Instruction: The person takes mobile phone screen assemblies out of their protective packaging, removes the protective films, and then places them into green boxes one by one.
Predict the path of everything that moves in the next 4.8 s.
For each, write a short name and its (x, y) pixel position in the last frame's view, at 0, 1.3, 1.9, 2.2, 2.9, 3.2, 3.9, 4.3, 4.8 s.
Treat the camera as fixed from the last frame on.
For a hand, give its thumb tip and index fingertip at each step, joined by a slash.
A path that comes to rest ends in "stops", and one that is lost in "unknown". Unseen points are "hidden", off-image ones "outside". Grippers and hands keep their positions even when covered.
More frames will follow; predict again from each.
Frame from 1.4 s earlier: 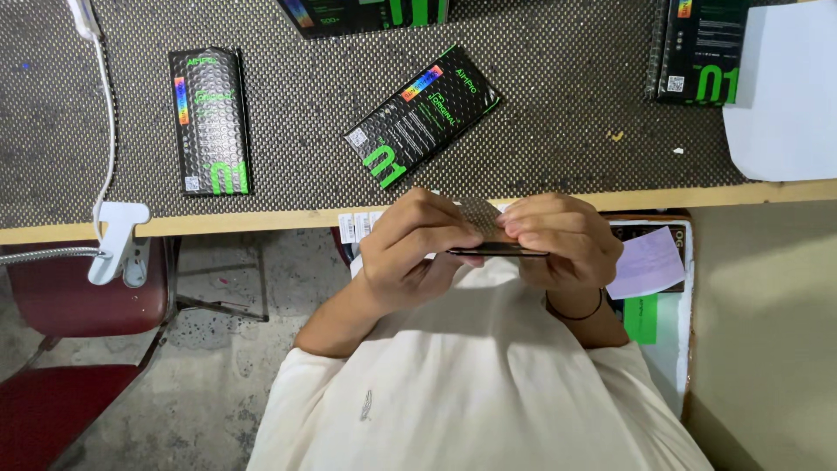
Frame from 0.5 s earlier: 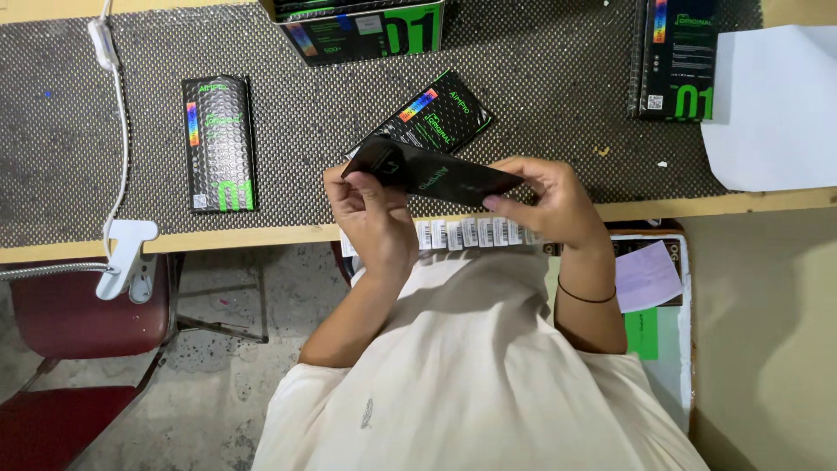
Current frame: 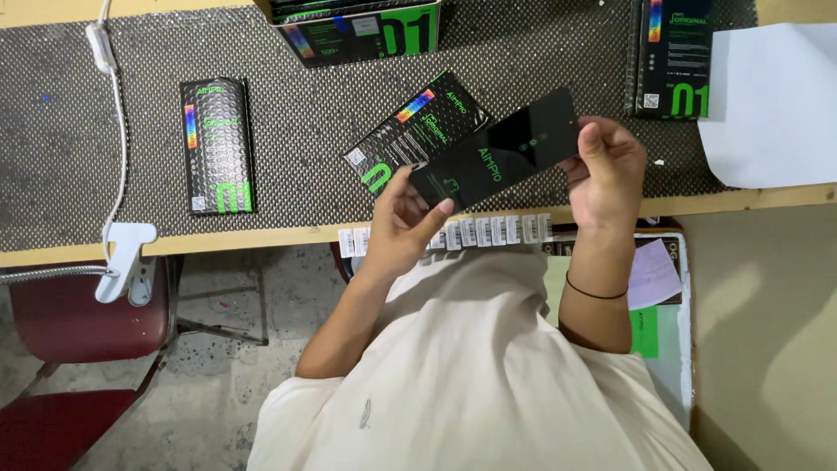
phone screen assembly: (497, 153) (404, 117) (410, 109) (407, 108) (411, 122) (410, 128) (408, 127) (406, 127) (401, 124)
clear protective film: hidden (439, 209) (517, 208) (511, 208) (503, 209) stops
left hand: (449, 206)/(433, 165) (427, 187)/(399, 164) (440, 203)/(374, 158) (433, 203)/(372, 159) (436, 206)/(386, 171) (436, 208)/(386, 174) (437, 213)/(383, 171) (434, 211)/(379, 169) (430, 213)/(375, 172)
right hand: (589, 126)/(580, 127) (479, 247)/(481, 242) (607, 186)/(606, 181) (593, 190)/(598, 187) (587, 196)/(591, 186) (584, 196)/(591, 188) (582, 197)/(587, 188) stops

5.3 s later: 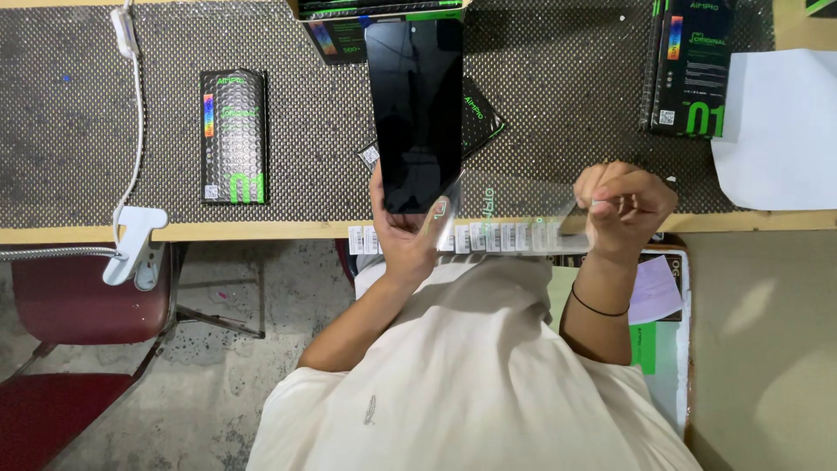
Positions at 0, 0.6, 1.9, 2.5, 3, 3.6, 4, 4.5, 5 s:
phone screen assembly: (417, 115) (440, 105) (484, 136) (517, 147) (541, 175) (539, 196) (528, 195) (501, 167) (492, 157)
clear protective film: (510, 212) (439, 211) (484, 136) (517, 147) (541, 175) (539, 196) hidden hidden hidden
left hand: (443, 204)/(385, 160) (407, 182)/(407, 142) (435, 203)/(444, 171) (459, 211)/(472, 174) (476, 223)/(494, 193) (465, 212)/(492, 194) (487, 236)/(503, 202) (482, 224)/(485, 167) (481, 206)/(480, 166)
right hand: (593, 208)/(597, 199) (414, 283)/(423, 288) (613, 108)/(614, 105) (515, 175)/(506, 170) (609, 140)/(593, 124) (593, 191)/(602, 164) (530, 162)/(535, 138) (544, 259)/(554, 223) (559, 230)/(562, 237)

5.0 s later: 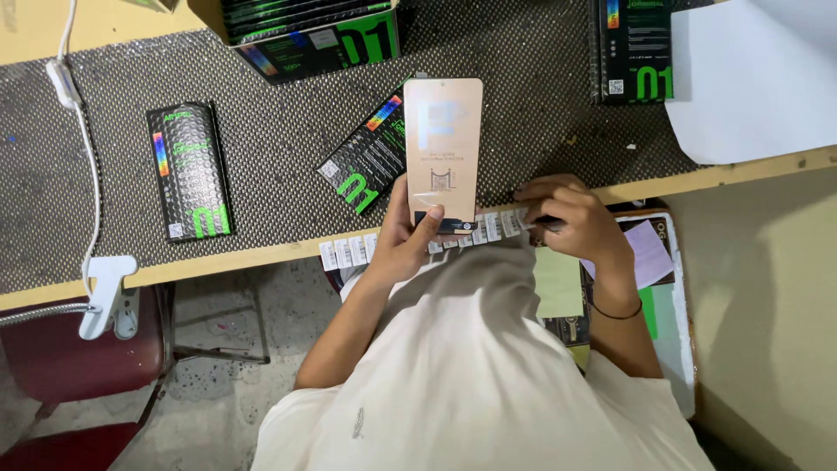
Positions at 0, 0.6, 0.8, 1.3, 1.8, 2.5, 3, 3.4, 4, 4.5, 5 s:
phone screen assembly: (442, 156) (428, 145) (422, 135) (419, 140) (412, 135) (417, 140) (420, 142) (392, 119) (418, 127) (506, 91) (526, 108)
black and green bubble sleeve: (370, 154) (370, 154) (370, 154) (370, 154) (370, 154) (370, 154) (370, 154) (370, 154) (370, 154) (384, 154) (357, 170)
white barcode sticker: (526, 217) (488, 207) (470, 202) (461, 202) (430, 177) (425, 167) (426, 169) (408, 139) (440, 139) (521, 107) (540, 113)
left hand: (438, 206)/(432, 165) (439, 190)/(422, 158) (438, 185)/(417, 158) (427, 163)/(413, 157) (401, 147)/(406, 168) (389, 158)/(404, 173) (369, 175)/(410, 165) (397, 158)/(387, 148) (435, 176)/(405, 133) (430, 174)/(356, 105) (417, 195)/(368, 120)
right hand: (524, 215)/(528, 222) (482, 247)/(491, 215) (475, 217)/(479, 191) (459, 198)/(474, 176) (420, 177)/(453, 141) (433, 155)/(461, 122) (427, 167)/(440, 127) (461, 165)/(458, 126) (505, 153)/(515, 126) (582, 128)/(608, 101) (603, 119)/(622, 93)

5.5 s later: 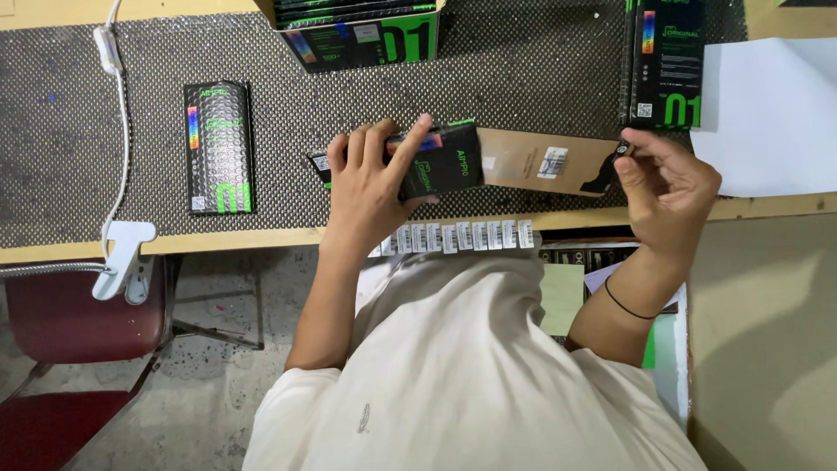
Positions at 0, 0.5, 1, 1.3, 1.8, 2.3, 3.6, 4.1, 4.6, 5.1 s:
black and green bubble sleeve: (405, 164) (455, 187) (454, 187) (442, 177) (440, 159) outside hidden hidden hidden hidden
black and green bubble sleeve: (667, 60) (667, 60) (667, 60) (667, 60) (667, 60) (667, 60) (473, 101) (458, 179) (469, 180) (405, 159)
phone screen assembly: hidden hidden hidden hidden hidden hidden hidden hidden (560, 151) (581, 114)
left hand: (440, 198)/(421, 119) (468, 218)/(483, 150) (482, 220)/(475, 148) (480, 211)/(450, 131) (429, 164)/(434, 137) outside (516, 144)/(413, 26) (471, 207)/(468, 134) (476, 204)/(496, 146) (489, 177)/(478, 124)
right hand: (617, 155)/(629, 134) (536, 182)/(537, 159) (525, 188)/(527, 164) (492, 213)/(502, 138) (504, 182)/(522, 135) (667, 78)/(695, 52) (452, 192)/(472, 152) (521, 159)/(514, 158) (591, 146)/(579, 147) (663, 124)/(674, 106)

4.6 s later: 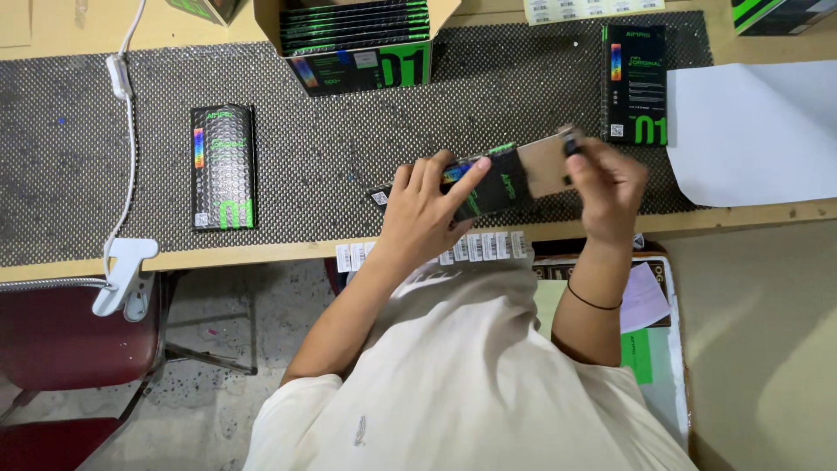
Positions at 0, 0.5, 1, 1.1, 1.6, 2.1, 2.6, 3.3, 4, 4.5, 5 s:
black and green bubble sleeve: (460, 194) (399, 174) (370, 200) stops
phone screen assembly: (544, 165) (562, 130) (400, 142) (395, 151) (397, 161) (397, 163) (438, 169) (477, 200) (479, 196) (455, 159) (478, 161)
left hand: (468, 216)/(485, 160) (479, 188)/(467, 140) (396, 179)/(394, 157) (389, 187)/(384, 162) (413, 205)/(387, 165) (436, 217)/(390, 154) (461, 219)/(424, 135) (472, 238)/(460, 198) (456, 226)/(479, 215) (399, 192)/(397, 182) (469, 232)/(462, 202)
right hand: (572, 159)/(562, 161) (635, 138)/(644, 122) (459, 215)/(472, 201) (455, 222)/(465, 216) (479, 230)/(493, 238) (469, 232)/(490, 241) (487, 241)/(480, 234) (507, 223)/(499, 225) (500, 227)/(488, 225) (519, 163)/(526, 139) (506, 124)/(508, 131)

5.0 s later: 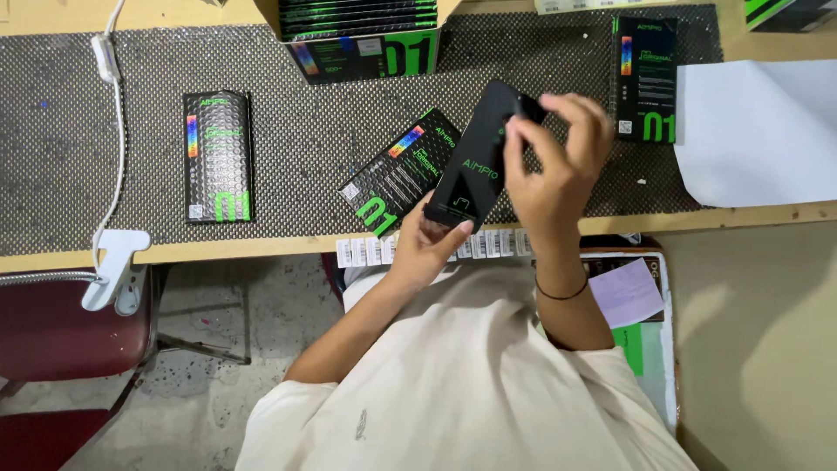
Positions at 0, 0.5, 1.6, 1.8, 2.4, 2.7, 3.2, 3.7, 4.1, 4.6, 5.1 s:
phone screen assembly: (484, 156) (419, 119) (431, 112) (434, 115) (429, 119) (424, 109) (434, 109) (431, 114) (443, 113) (450, 115) (487, 133)
clear protective film: hidden (495, 193) (518, 189) (517, 192) (514, 195) (508, 186) (426, 217) (415, 221) (456, 192) (450, 115) (487, 133)
left hand: (472, 228)/(465, 197) (440, 194)/(413, 160) (449, 198)/(405, 153) (452, 200)/(412, 156) (446, 208)/(410, 166) (446, 197)/(406, 157) (403, 188)/(406, 159) (402, 177)/(408, 143) (418, 187)/(428, 165) (421, 190)/(430, 163) (445, 205)/(454, 174)
right hand: (515, 117)/(516, 125) (566, 211)/(567, 208) (605, 167)/(600, 167) (606, 169)/(600, 169) (606, 170)/(595, 172) (589, 181)/(586, 180) (372, 297)/(370, 289) (338, 288)/(353, 299) (463, 206)/(464, 206) (509, 176)/(502, 162) (492, 166)/(483, 157)

